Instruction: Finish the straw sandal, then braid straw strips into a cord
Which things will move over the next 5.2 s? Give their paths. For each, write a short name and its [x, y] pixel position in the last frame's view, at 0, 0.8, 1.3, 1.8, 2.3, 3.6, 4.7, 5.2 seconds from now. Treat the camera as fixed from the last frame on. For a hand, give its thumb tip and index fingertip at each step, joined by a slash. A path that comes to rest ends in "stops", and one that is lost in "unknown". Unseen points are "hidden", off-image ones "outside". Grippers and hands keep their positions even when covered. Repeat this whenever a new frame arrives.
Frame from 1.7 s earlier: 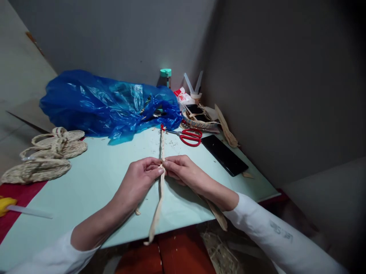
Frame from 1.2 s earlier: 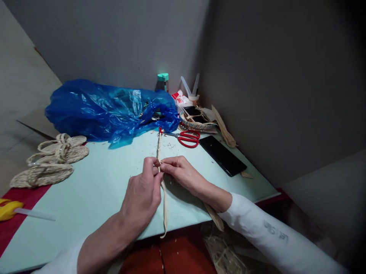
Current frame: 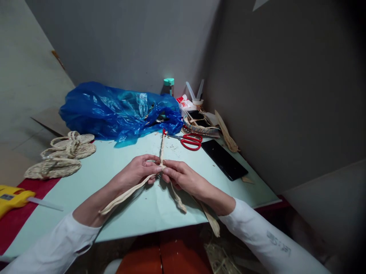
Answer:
left hand: [166, 168]/[162, 162] [165, 171]/[160, 176] [164, 168]/[160, 172] [162, 172]/[161, 181] [164, 180]/[166, 185] [167, 173]/[164, 182] [163, 172]/[161, 170] [172, 185]/[173, 189]
right hand: [161, 168]/[162, 177] [169, 182]/[167, 181] [165, 173]/[168, 178] [161, 169]/[168, 180] [163, 168]/[166, 181] [170, 176]/[169, 179] [163, 168]/[169, 185] [163, 172]/[168, 184]

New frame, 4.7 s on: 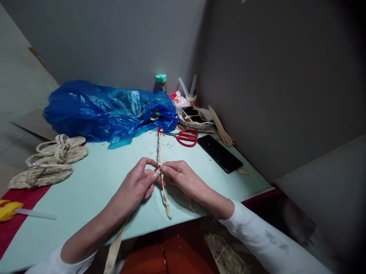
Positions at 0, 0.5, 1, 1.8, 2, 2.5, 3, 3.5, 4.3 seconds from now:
left hand: [160, 170]/[159, 169] [171, 182]/[172, 187] [169, 165]/[168, 170] [165, 172]/[158, 180] [164, 174]/[157, 183] [162, 173]/[163, 178] [161, 177]/[164, 184] [166, 193]/[167, 203] [171, 170]/[168, 176]
right hand: [161, 167]/[168, 183] [161, 171]/[166, 182] [162, 169]/[165, 182] [165, 176]/[165, 179] [171, 180]/[168, 181] [162, 196]/[158, 188] [159, 172]/[165, 188] [160, 176]/[152, 184] [167, 175]/[163, 188]

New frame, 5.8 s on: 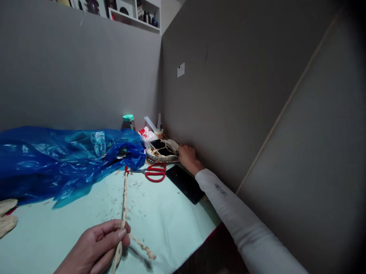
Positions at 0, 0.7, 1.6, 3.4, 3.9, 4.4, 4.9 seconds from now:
braided straw cord: [125, 209] [116, 213] [120, 199] [122, 207] [118, 208] [121, 206] [121, 209]
wide dried straw husk: hidden [144, 245] [150, 246] hidden [177, 160] stops
narrow straw strip: hidden hidden hidden [137, 268] [141, 253] [130, 221] [153, 230]
left hand: [133, 228]/[128, 232] [126, 223]/[120, 233] [129, 230]/[128, 231] [131, 232]/[122, 248] [128, 227]/[126, 230] [128, 225]/[135, 229] [130, 229]/[132, 230]
right hand: [183, 153]/[181, 151] [123, 237]/[139, 228] [127, 227]/[135, 230] unknown

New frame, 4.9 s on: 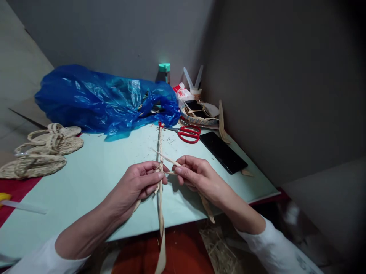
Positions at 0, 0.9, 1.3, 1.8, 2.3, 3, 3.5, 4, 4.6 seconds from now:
narrow straw strip: [192, 181] [197, 155] [174, 180] [171, 178] [188, 199] [185, 202] [185, 206] [183, 205] hidden
left hand: [168, 173]/[169, 175] [164, 170]/[165, 171] [165, 171]/[167, 172] [163, 168]/[163, 174] [164, 168]/[167, 172] [164, 168]/[166, 175] [165, 168]/[164, 175] [163, 172]/[156, 187] [158, 172]/[154, 187]
right hand: [175, 167]/[178, 176] [195, 153]/[195, 165] [175, 182]/[173, 195] [178, 205]/[155, 197] [186, 181]/[177, 175] [181, 188]/[180, 187] [170, 177]/[163, 179] [161, 174]/[164, 184] [159, 179]/[159, 188]

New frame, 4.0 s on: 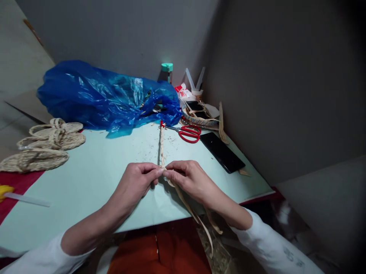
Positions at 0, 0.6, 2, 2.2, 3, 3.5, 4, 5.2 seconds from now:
braided straw cord: [162, 154] [158, 156] [156, 160] [157, 160] [163, 157] stops
left hand: [165, 169]/[158, 183] [161, 169]/[156, 183] [150, 187]/[150, 195] [150, 198]/[159, 188] [165, 174]/[163, 183] [163, 176]/[156, 183] [163, 178]/[152, 188] [165, 178]/[161, 191]
right hand: [163, 171]/[166, 180] [162, 176]/[161, 185] [158, 176]/[157, 193] [157, 177]/[159, 194] [166, 175]/[159, 192] [171, 181]/[167, 182] unknown

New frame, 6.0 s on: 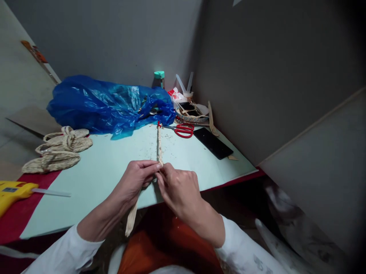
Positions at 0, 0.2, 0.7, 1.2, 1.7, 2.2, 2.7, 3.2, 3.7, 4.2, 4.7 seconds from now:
left hand: [165, 166]/[163, 172] [163, 166]/[163, 171] [160, 166]/[162, 165] [158, 166]/[159, 172] [164, 178]/[164, 179] [164, 162]/[168, 165] [165, 163]/[159, 162] [165, 166]/[159, 172] [164, 170]/[160, 176] [163, 166]/[160, 172] [161, 168]/[157, 169]
right hand: [160, 175]/[163, 176] [160, 168]/[166, 169] [157, 163]/[158, 175] [161, 165]/[167, 176] [162, 162]/[158, 173] [165, 163]/[159, 171] [163, 170]/[160, 168] [166, 171]/[169, 178] [162, 186]/[157, 182] [163, 176]/[163, 181] [159, 165]/[161, 179]

